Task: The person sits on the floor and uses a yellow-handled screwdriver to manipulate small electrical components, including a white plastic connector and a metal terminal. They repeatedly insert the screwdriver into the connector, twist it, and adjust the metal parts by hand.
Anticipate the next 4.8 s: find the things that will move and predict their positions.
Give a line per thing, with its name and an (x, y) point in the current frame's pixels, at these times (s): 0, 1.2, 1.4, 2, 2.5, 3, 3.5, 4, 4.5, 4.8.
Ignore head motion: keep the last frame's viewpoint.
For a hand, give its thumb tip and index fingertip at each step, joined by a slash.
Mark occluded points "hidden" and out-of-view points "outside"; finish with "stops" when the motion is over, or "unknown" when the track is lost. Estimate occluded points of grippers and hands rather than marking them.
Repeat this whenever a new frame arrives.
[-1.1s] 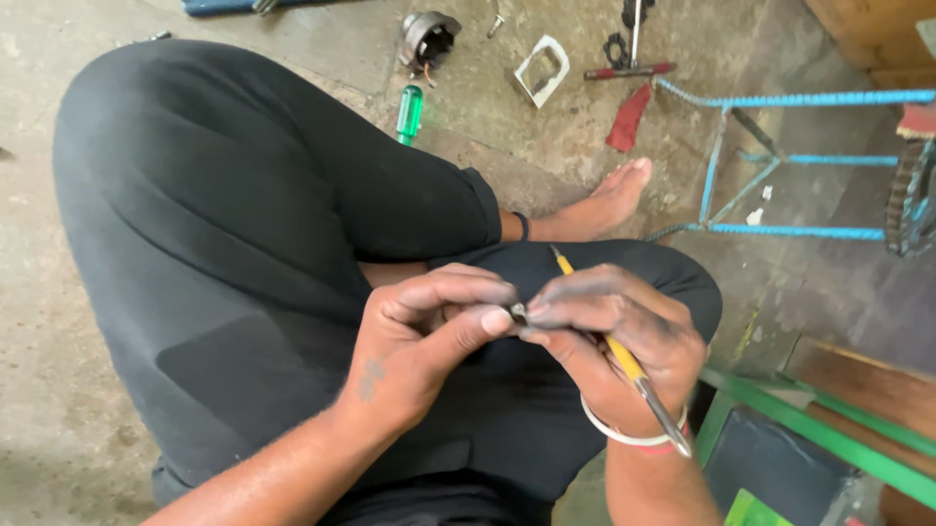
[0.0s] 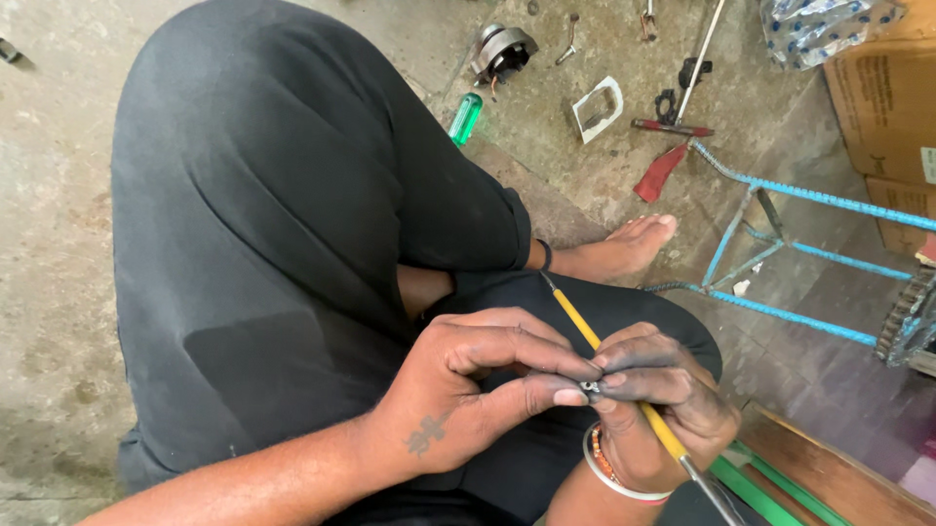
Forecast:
yellow-handled screwdriver: (645, 409) (645, 404) (643, 404) (622, 408) (632, 416) (655, 412) (651, 408) (632, 419) (632, 427) (623, 426)
small metal terminal component: (589, 389) (602, 391) (601, 388) (601, 383) (597, 374) (603, 383) (597, 368) (590, 360) stops
left hand: (566, 394)/(583, 375) (568, 399)/(585, 374) (568, 401)/(585, 376) (563, 388)/(577, 366) (565, 381)/(579, 361) (562, 388)/(587, 373) (566, 369)/(587, 356) (558, 367)/(574, 348) stops
right hand: (586, 388)/(613, 379) (609, 398)/(623, 368) (613, 396)/(624, 365) (619, 371)/(615, 356) (604, 372)/(614, 360) (609, 382)/(627, 368) (597, 364)/(616, 355) (602, 360)/(613, 344) (612, 360)/(615, 348) (615, 358)/(613, 342)

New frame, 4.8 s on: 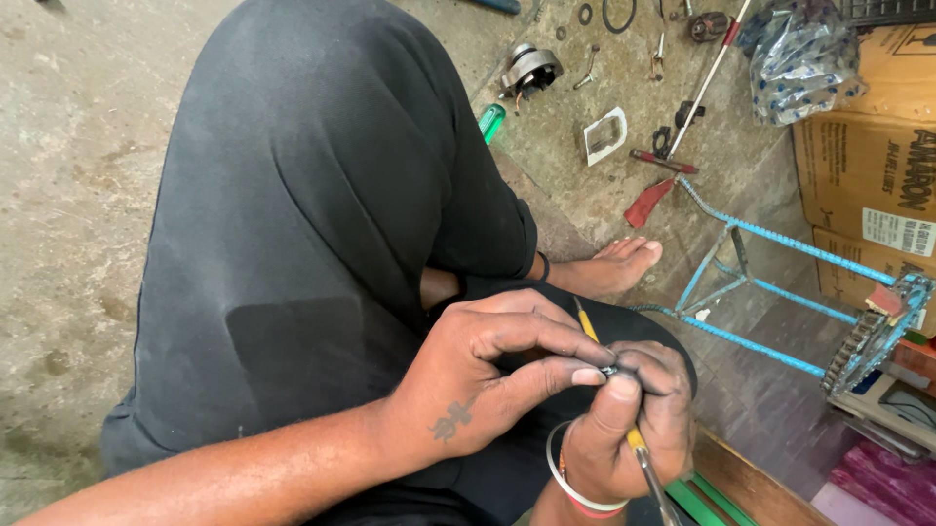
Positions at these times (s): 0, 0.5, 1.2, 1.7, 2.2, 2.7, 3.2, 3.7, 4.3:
yellow-handled screwdriver: (630, 430) (652, 426) (732, 457) (745, 474) (752, 474) (790, 486) (749, 488) (641, 432) (729, 361)
small metal terminal component: (607, 371) (602, 358) (580, 342) (597, 375) (593, 405) (587, 390) (596, 387) (581, 403) (546, 386)
left hand: (581, 373)/(598, 355) (584, 366)/(605, 344) (564, 345)/(587, 336) (574, 384)/(598, 367) (563, 410)/(594, 399) (565, 393)/(592, 383) (581, 402)/(605, 383) (567, 405)/(593, 394) (533, 388)/(557, 374)
right hand: (629, 368)/(623, 354) (636, 370)/(645, 352) (650, 420)/(660, 355) (665, 438)/(685, 394) (678, 445)/(668, 417) (674, 448)/(672, 406) (694, 451)/(681, 413) (596, 418)/(601, 386) (682, 363)/(683, 338)

